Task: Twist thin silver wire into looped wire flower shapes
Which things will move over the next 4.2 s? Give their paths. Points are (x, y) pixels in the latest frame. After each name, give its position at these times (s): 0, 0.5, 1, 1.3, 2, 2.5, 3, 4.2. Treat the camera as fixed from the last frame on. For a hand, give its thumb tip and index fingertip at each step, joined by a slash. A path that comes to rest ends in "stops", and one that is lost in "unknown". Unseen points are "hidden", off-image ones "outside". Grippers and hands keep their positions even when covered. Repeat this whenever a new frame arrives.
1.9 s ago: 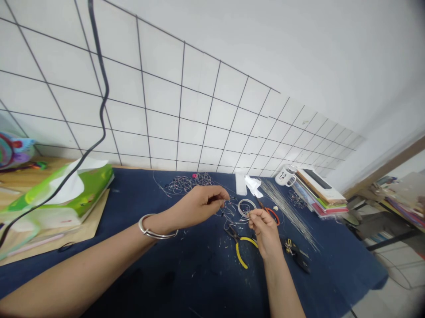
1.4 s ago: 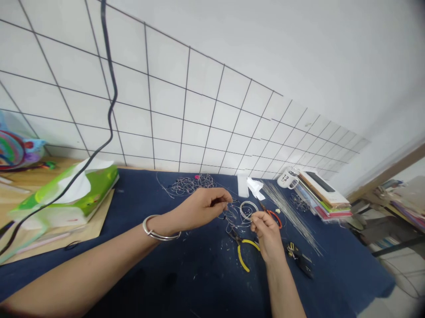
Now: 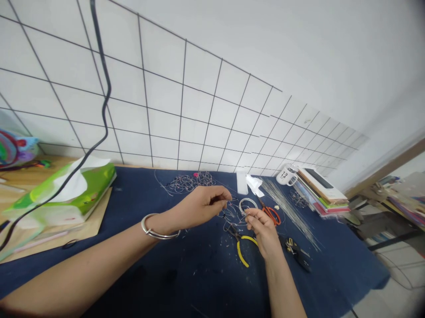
bunch of looped silver wire shapes: (231, 213) (231, 213) (231, 214) (230, 215) (230, 216) (230, 221) (231, 220) (234, 225)
left hand: (222, 203)/(231, 203) (226, 205)/(231, 206) (226, 203)/(231, 205) (226, 203)/(230, 205) (224, 204)/(231, 205) (223, 205)/(231, 206) (224, 204)/(231, 206) (234, 218)/(235, 222)
right hand: (250, 217)/(248, 212) (243, 221)/(240, 216) (246, 220)/(244, 216) (246, 219)/(245, 216) (241, 221)/(240, 213) (239, 222)/(237, 214) (239, 222)/(238, 217) (244, 215)/(239, 222)

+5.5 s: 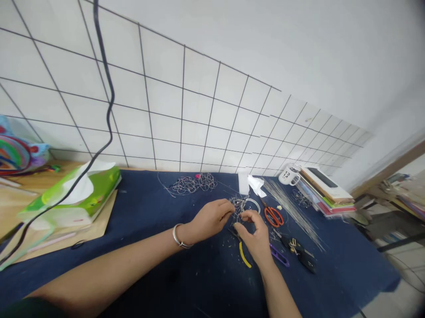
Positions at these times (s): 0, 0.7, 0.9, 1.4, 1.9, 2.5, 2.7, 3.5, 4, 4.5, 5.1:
bunch of looped silver wire shapes: (237, 209) (237, 207) (236, 209) (232, 225) (230, 219) (227, 225) (234, 210) (227, 205) (227, 206) (228, 205) (222, 220)
left hand: (230, 212)/(234, 214) (233, 212)/(232, 212) (236, 218)/(234, 216) (230, 216)/(235, 215) (228, 209)/(233, 209) (232, 214)/(232, 212) (236, 220)/(237, 220) (236, 235)/(243, 230) (236, 237)/(242, 232) (235, 219)/(238, 221) (226, 207)/(228, 206)
right hand: (239, 223)/(241, 217) (249, 215)/(246, 215) (247, 215)/(245, 216) (245, 217)/(246, 212) (249, 216)/(248, 213) (238, 223)/(236, 218) (245, 221)/(243, 218) (239, 223)/(239, 218) (241, 219)/(240, 219) stops

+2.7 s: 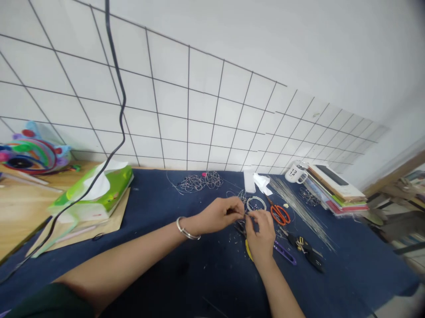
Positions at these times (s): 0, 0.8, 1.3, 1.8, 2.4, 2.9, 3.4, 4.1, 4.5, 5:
bunch of looped silver wire shapes: (240, 207) (233, 201) (233, 203) (233, 201) (229, 216) (216, 195) (214, 195) (219, 200) (221, 206) (223, 217)
black elastic band: (185, 267) (185, 267) (185, 267) (185, 267) (185, 267) (185, 267) (184, 263) (208, 234) (217, 231) (234, 215)
left hand: (241, 216)/(243, 216) (242, 231)/(249, 226) (242, 232)/(248, 228) (240, 215)/(244, 217) (231, 203)/(234, 203) (218, 186)/(220, 185) (214, 186)/(218, 184) (222, 190)/(223, 188) (223, 195)/(224, 193) (226, 203)/(229, 202)
right hand: (251, 217)/(248, 215) (245, 219)/(245, 215) (247, 216)/(246, 215) (248, 215)/(247, 215) (248, 215)/(247, 212) (225, 251)/(221, 251) (184, 268)/(177, 262) (210, 238)/(201, 235) (215, 233)/(213, 234) (236, 217)/(232, 216)

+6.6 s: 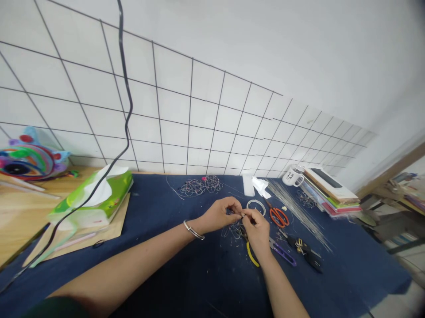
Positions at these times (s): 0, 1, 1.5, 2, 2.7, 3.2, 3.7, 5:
left hand: (239, 217)/(242, 214) (236, 215)/(238, 216) (237, 218)/(242, 219) (240, 220)/(240, 218) (240, 218)/(240, 220) (238, 216)/(238, 216) (234, 208)/(231, 207) (237, 212)/(241, 201)
right hand: (247, 217)/(241, 214) (244, 217)/(242, 216) (249, 216)/(246, 217) (247, 216)/(243, 217) (244, 216)/(243, 216) (243, 218)/(242, 218) (244, 216)/(246, 223) (237, 219)/(236, 222)

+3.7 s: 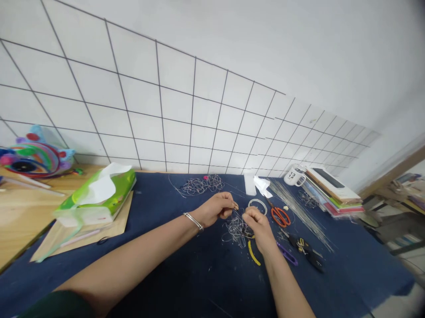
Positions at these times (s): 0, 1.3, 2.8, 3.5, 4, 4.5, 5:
bunch of looped silver wire shapes: (236, 229) (233, 227) (236, 225) (237, 229) (233, 229) (236, 229) (225, 232)
black elastic band: (240, 212) (246, 220) (242, 218) (245, 215) (246, 224) (247, 222) (242, 225)
left hand: (236, 207)/(233, 205) (239, 211)/(243, 200) (235, 219)/(241, 209) (242, 210)/(238, 199) (233, 194)/(228, 188) (233, 222)/(234, 216) (238, 215)/(237, 215)
right hand: (246, 215)/(248, 222) (239, 218)/(238, 221) (243, 219)/(241, 223) (243, 218)/(243, 216) (241, 219)/(239, 223) (244, 218)/(241, 219) (235, 222)/(236, 225)

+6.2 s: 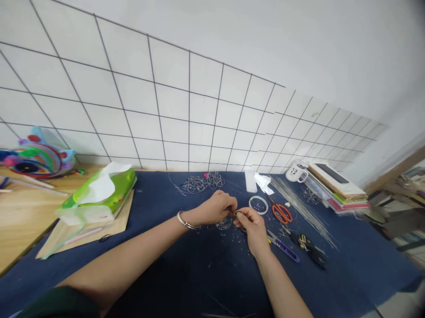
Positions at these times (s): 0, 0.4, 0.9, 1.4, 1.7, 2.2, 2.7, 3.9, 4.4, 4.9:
bunch of looped silver wire shapes: (226, 221) (226, 216) (241, 198) (243, 200) (242, 204) (240, 221) (237, 227) (236, 210) (236, 211) (235, 218)
black elastic band: (237, 213) (237, 211) (246, 220) (245, 219) (244, 217) (243, 214) (243, 217) hidden (242, 222) (237, 215)
left hand: (230, 212)/(235, 214) (224, 208)/(231, 215) (234, 206)/(244, 207) (240, 213)/(247, 209) (243, 221)/(246, 219) (241, 216)/(243, 216) (243, 219)/(242, 214) (230, 213)/(235, 213) (232, 208)/(238, 208) (234, 208)/(237, 211)
right hand: (241, 213)/(238, 214) (243, 214)/(242, 215) (241, 216)/(239, 220) (239, 217)/(238, 219) (245, 213)/(242, 214) (251, 210)/(253, 217) (248, 211)/(250, 218) (235, 222)/(230, 224) (241, 218)/(236, 218) (239, 217)/(237, 220)

